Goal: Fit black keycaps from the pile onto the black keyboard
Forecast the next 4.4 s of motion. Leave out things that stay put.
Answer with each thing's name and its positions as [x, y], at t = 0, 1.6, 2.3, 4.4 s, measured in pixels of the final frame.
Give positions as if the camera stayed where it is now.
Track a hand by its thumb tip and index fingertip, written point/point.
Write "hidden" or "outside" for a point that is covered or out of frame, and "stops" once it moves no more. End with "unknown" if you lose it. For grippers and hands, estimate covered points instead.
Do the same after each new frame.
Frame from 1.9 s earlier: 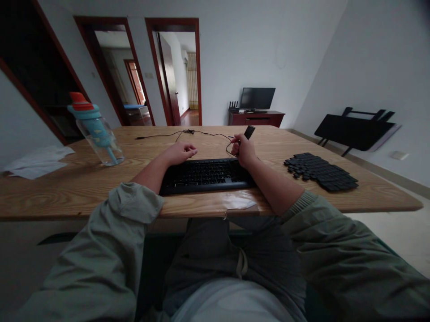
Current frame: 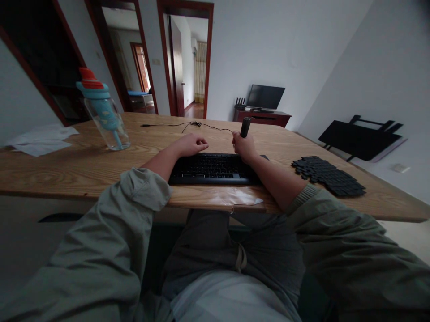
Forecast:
flat black stick-shaped tool: hidden [325, 140] [308, 141] [288, 154]

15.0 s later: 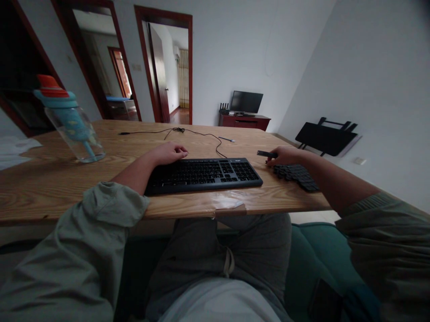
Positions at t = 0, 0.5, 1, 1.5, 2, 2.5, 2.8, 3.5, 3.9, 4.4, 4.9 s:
flat black stick-shaped tool: [269, 155] [242, 114] [235, 137] [231, 140] [232, 140] [230, 140] [229, 138] [226, 138] [219, 137] [221, 135] [230, 138]
small black keycap: [267, 165] [247, 157] [223, 150] [220, 154] hidden hidden hidden hidden hidden hidden hidden
right hand: [269, 164]/[268, 164] [228, 111]/[226, 128] [224, 132]/[222, 147] [218, 136]/[220, 148] [220, 136]/[221, 141] [218, 138]/[220, 143] [216, 137]/[219, 144] [214, 142]/[216, 145] [210, 136]/[212, 146] [211, 132]/[213, 143] [220, 133]/[221, 143]

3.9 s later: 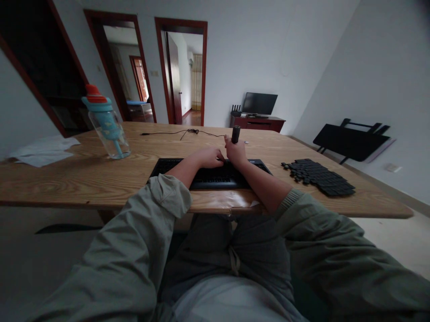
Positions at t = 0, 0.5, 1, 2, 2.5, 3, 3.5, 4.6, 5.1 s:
flat black stick-shaped tool: [235, 137] [237, 136] [246, 138] [247, 140] [244, 141] [246, 140] [243, 137] hidden [230, 136]
left hand: [220, 165]/[223, 166] [219, 162]/[224, 165] [219, 164]/[226, 164] [226, 163]/[225, 163] [225, 162]/[226, 162] [227, 161]/[226, 162] [220, 163]/[226, 164] stops
right hand: [226, 136]/[227, 146] [226, 133]/[229, 143] [236, 134]/[236, 143] [236, 134]/[235, 148] [233, 143]/[234, 150] [234, 140]/[235, 146] [230, 140]/[235, 145] unknown

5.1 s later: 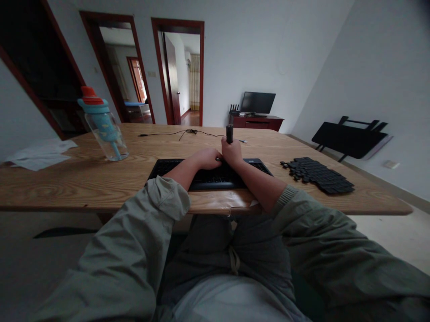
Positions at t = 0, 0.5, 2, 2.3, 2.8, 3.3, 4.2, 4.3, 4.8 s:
flat black stick-shaped tool: [229, 136] [263, 133] [321, 179] [318, 183] [318, 183] [288, 167] [239, 142] stops
small black keycap: hidden hidden hidden hidden [310, 188] [279, 175] [230, 154] [229, 155] [225, 156]
right hand: [222, 138]/[224, 146] [247, 132]/[252, 142] [313, 185]/[312, 184] [310, 188]/[310, 188] [308, 188]/[311, 187] unknown

